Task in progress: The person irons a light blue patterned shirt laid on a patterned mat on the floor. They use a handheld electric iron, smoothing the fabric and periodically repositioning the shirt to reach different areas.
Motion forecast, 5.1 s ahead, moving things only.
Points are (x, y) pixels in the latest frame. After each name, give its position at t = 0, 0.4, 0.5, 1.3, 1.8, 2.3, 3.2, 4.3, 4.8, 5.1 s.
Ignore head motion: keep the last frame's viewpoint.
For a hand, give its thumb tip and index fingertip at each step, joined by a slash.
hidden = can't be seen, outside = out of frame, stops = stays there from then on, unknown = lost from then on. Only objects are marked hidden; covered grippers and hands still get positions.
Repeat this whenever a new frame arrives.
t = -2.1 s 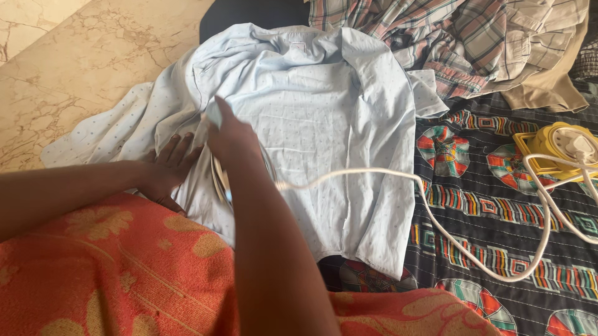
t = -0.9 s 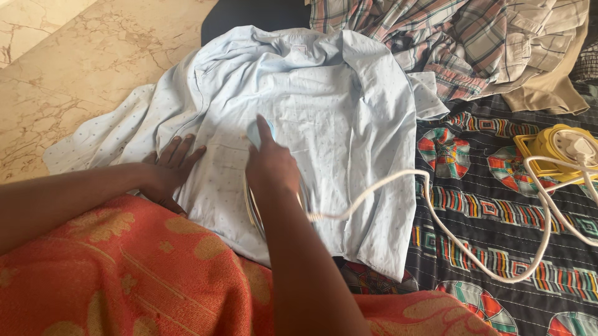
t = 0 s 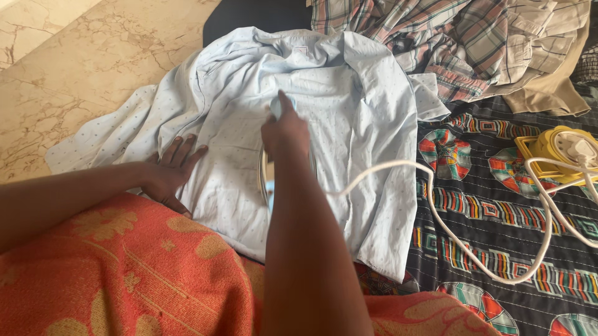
blue and white electric iron: (285, 159) (287, 182) (289, 176) (291, 182) (299, 142) (299, 170) (311, 146) (322, 152) (306, 172) (303, 131)
left hand: (184, 221)/(202, 147) (220, 222)/(238, 155) (218, 233)/(241, 159) (219, 236)/(241, 158) (220, 235)/(240, 159) stops
right hand: (272, 118)/(283, 91) (273, 146)/(287, 116) (275, 141)/(287, 111) (275, 148)/(285, 119) (284, 106)/(295, 78) (282, 135)/(292, 105) (298, 109)/(310, 82) (315, 115)/(334, 87) (299, 133)/(314, 103) (298, 99)/(314, 72)

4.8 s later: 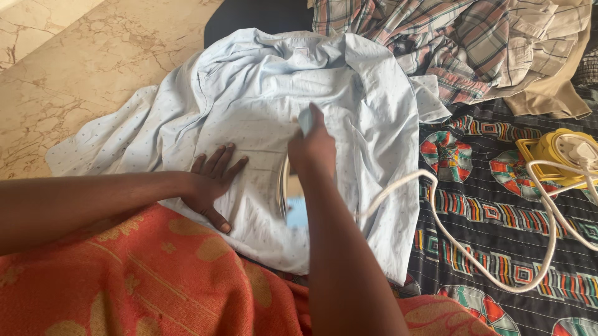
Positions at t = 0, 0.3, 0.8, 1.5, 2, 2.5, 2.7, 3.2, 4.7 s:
blue and white electric iron: (306, 173) (304, 132) (286, 193) (288, 156) (393, 210) (458, 214) (481, 226) (483, 234) (483, 234)
light blue patterned shirt: (288, 149) (288, 149) (288, 149) (288, 149) (288, 149) (288, 149) (288, 149) (288, 149) (307, 122)
left hand: (223, 236)/(243, 158) (224, 235)/(243, 158) (224, 236)/(243, 156) (227, 233)/(243, 154) (242, 231)/(247, 159) (278, 236)/(269, 166) (278, 236)/(270, 167) (278, 235)/(272, 167) (287, 211)/(299, 177)
right hand: (300, 134)/(315, 104) (298, 100)/(315, 73) (273, 156)/(288, 122) (279, 121)/(287, 88) (378, 176)/(390, 141) (454, 176)/(475, 143) (482, 187)/(511, 154) (408, 177)/(406, 175) (533, 108)/(531, 115)

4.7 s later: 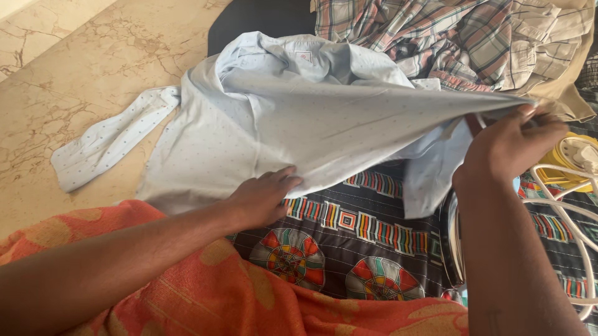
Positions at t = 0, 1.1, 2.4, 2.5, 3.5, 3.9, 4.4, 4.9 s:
light blue patterned shirt: (304, 126) (336, 158) (344, 150) (342, 154) (336, 163) (335, 162) (350, 159) (355, 167)
left hand: (287, 214)/(298, 180) (234, 176)/(218, 162) (229, 147)/(226, 147) (235, 142)/(234, 144) (223, 142)/(211, 140) (218, 147)/(204, 138) (251, 282)/(271, 256) (266, 219)/(271, 221)
right hand: (532, 106)/(531, 113) (311, 181)/(317, 166) (270, 200)/(266, 196) (257, 228)/(253, 226) (291, 202)/(292, 185) (351, 208)/(382, 199) (323, 214)/(344, 196) (335, 149)/(338, 143)

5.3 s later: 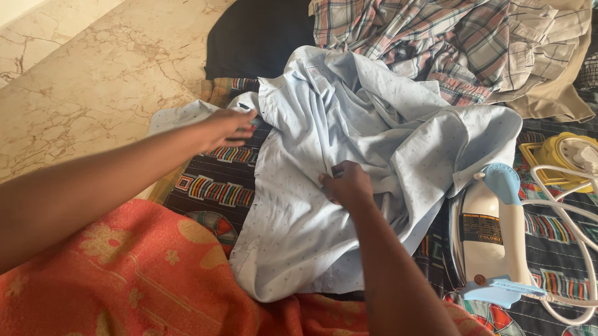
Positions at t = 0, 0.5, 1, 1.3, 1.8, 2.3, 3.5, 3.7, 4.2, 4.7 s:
light blue patterned shirt: (355, 168) (368, 128) (366, 145) (342, 160) (340, 160) (341, 160) (344, 158) (344, 161) stops
left hand: (258, 114)/(251, 117) (298, 5)/(295, 13) (257, 141)/(256, 146) (252, 145)/(246, 151) (230, 147)/(218, 140) (267, 260)/(259, 261) (241, 236)/(263, 213) (212, 260)/(218, 251) (228, 244)/(219, 245) (248, 194)/(247, 179)
right hand: (321, 176)/(332, 174) (362, 94)/(385, 88) (267, 225)/(263, 205) (221, 259)/(218, 252) (321, 240)/(342, 209) (299, 150)/(299, 145) (304, 195)/(304, 172) (314, 240)/(321, 205) (350, 279)/(355, 266) (238, 255)/(234, 242)

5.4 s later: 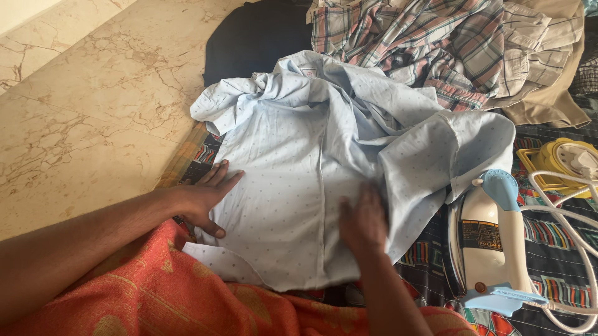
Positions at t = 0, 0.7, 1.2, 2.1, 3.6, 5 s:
blue and white electric iron: (485, 242) (485, 242) (485, 242) (485, 242) (489, 245) (312, 232)
left hand: (219, 240)/(240, 172) (221, 260)/(239, 177) (220, 259)/(240, 178) (217, 262)/(239, 175) (233, 225)/(245, 169) (232, 230)/(247, 168)
right hand: (337, 199)/(357, 183) (232, 286)/(241, 222) (216, 274)/(229, 226) (295, 185)/(333, 157) (506, 194)/(539, 193) (297, 188)/(317, 162)

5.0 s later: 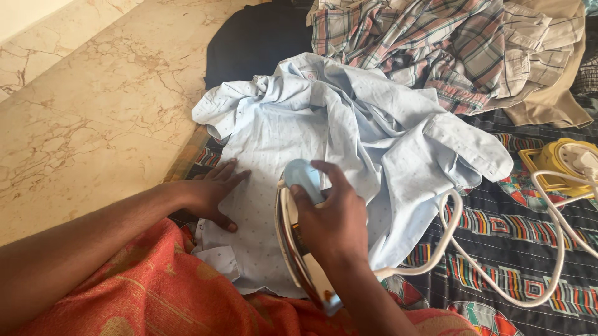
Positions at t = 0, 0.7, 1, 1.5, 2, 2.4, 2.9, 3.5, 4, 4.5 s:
blue and white electric iron: (310, 233) (301, 228) (307, 187) (309, 183) (311, 207) (308, 194) (306, 192) (305, 191) (301, 170) (293, 194)
left hand: (231, 231)/(246, 169) (235, 236)/(242, 167) (233, 241)/(241, 167) (234, 240)/(242, 167) (132, 213)/(117, 199) (109, 238)/(72, 208) (227, 227)/(245, 163) (228, 242)/(247, 164) (220, 246)/(247, 166) (220, 246)/(246, 165)
right hand: (295, 189)/(316, 163) (287, 184)/(294, 157) (298, 141)/(304, 122) (299, 138)/(307, 117) (300, 160)/(309, 138) (299, 151)/(310, 130) (298, 147)/(308, 128) (292, 146)/(302, 126) (292, 126)/(304, 108) (281, 153)/(292, 132)

